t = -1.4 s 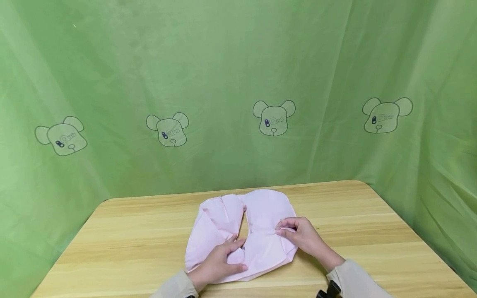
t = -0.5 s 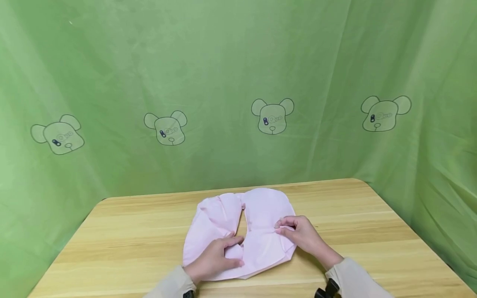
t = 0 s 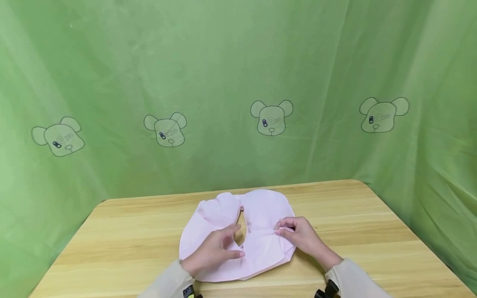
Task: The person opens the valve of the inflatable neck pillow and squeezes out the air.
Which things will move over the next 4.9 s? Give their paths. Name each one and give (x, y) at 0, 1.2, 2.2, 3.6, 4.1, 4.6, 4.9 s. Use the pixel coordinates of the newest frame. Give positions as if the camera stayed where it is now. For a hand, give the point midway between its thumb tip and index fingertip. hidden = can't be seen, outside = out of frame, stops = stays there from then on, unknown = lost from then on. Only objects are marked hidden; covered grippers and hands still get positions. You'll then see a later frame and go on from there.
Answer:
left hand: (254, 237) (280, 215) (283, 220) (288, 227) stops

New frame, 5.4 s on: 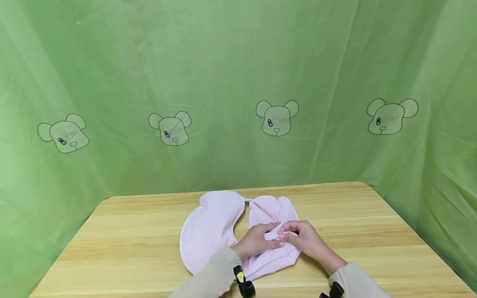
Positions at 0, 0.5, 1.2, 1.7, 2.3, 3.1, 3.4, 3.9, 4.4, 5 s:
left hand: (293, 231) (293, 232) (293, 233) (294, 233) (290, 232) (251, 217) (235, 214) (224, 213) (227, 214) (234, 221)

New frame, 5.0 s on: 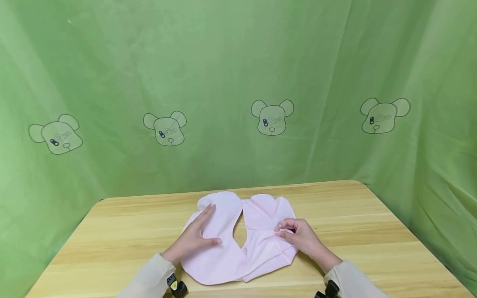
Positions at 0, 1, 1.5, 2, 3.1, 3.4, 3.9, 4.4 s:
left hand: (230, 221) (237, 227) (240, 229) (243, 234) (245, 240) (246, 243) stops

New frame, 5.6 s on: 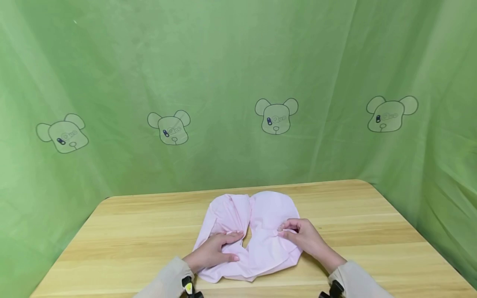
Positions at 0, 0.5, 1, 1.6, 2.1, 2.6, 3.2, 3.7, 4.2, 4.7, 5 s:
left hand: (253, 243) (251, 239) (256, 225) (284, 221) (287, 219) (288, 221) (289, 224) (290, 227) (290, 228) unknown

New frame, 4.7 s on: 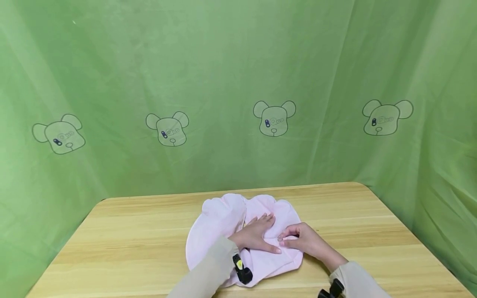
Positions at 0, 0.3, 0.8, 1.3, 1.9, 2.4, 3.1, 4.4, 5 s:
right hand: (291, 240) (291, 239) (291, 237) (296, 228) (303, 213) (307, 203) (302, 202) (308, 203) (312, 206)

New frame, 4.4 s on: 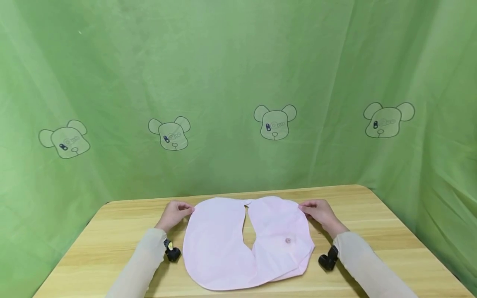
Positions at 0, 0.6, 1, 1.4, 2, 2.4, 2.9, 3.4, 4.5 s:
left hand: (206, 209) (205, 209) (205, 207) (203, 208) (196, 223) (192, 238) (194, 247) (196, 244) (194, 252)
right hand: (310, 206) (314, 209) (314, 209) (315, 209) (320, 220) (321, 233) (322, 247) (321, 249) (323, 253)

